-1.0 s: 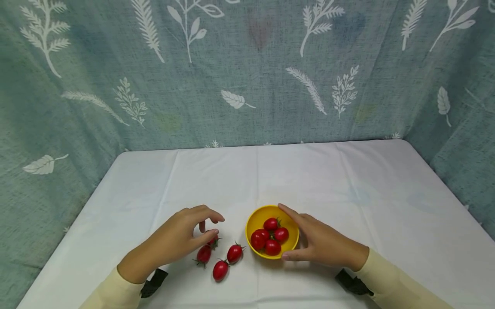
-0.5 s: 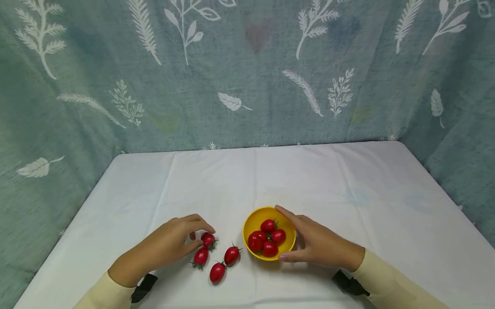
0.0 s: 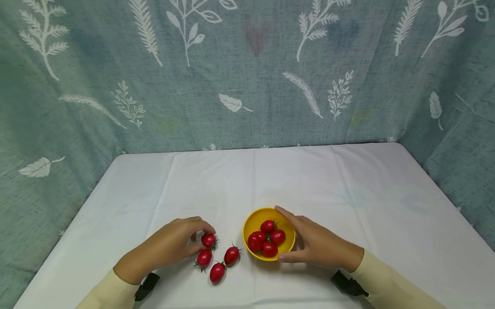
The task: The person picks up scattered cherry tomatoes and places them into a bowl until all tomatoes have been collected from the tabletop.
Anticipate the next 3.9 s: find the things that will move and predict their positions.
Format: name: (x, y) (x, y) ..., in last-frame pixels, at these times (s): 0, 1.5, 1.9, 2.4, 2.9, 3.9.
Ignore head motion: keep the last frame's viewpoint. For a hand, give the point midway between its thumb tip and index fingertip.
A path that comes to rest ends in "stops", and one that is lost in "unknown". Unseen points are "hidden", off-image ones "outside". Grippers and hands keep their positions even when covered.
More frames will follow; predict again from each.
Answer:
red cherry tomato: (209, 240) (241, 222) (254, 223) (260, 224) (261, 225) (257, 223)
left hand: (201, 243) (234, 224) (246, 225) (252, 227) (252, 228) (220, 230)

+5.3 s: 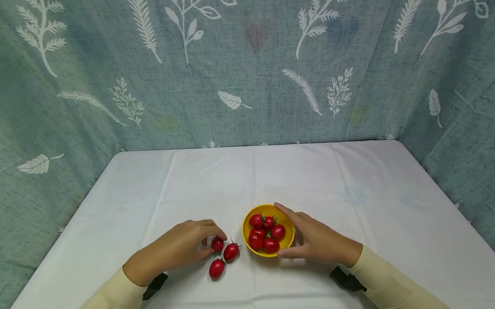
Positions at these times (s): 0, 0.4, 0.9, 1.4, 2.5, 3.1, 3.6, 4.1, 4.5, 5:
red cherry tomato: (217, 245) (216, 246) (228, 228) (245, 220) (248, 222) stops
red cherry tomato: (230, 251) (230, 251) (230, 251) (230, 251) (230, 251) (230, 251) (230, 251) (231, 248) (230, 245) (233, 234)
left hand: (211, 246) (210, 248) (222, 232) (241, 224) (246, 225) (228, 229) (225, 244) (225, 248) (224, 246) (227, 236)

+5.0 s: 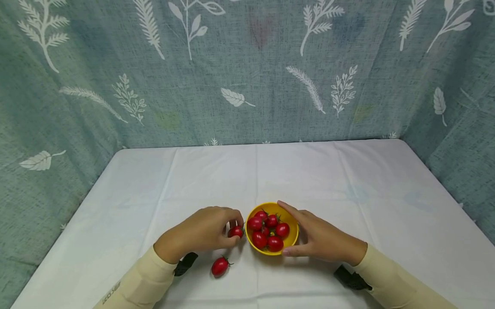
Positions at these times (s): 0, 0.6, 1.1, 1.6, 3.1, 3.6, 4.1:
red cherry tomato: (236, 233) (240, 219) (252, 220) (253, 226) stops
red cherry tomato: (220, 266) (220, 266) (220, 266) (220, 266) (220, 267) (221, 266) (233, 253)
left hand: (230, 234) (236, 219) (247, 220) (247, 228) (216, 265) (217, 269) (229, 256)

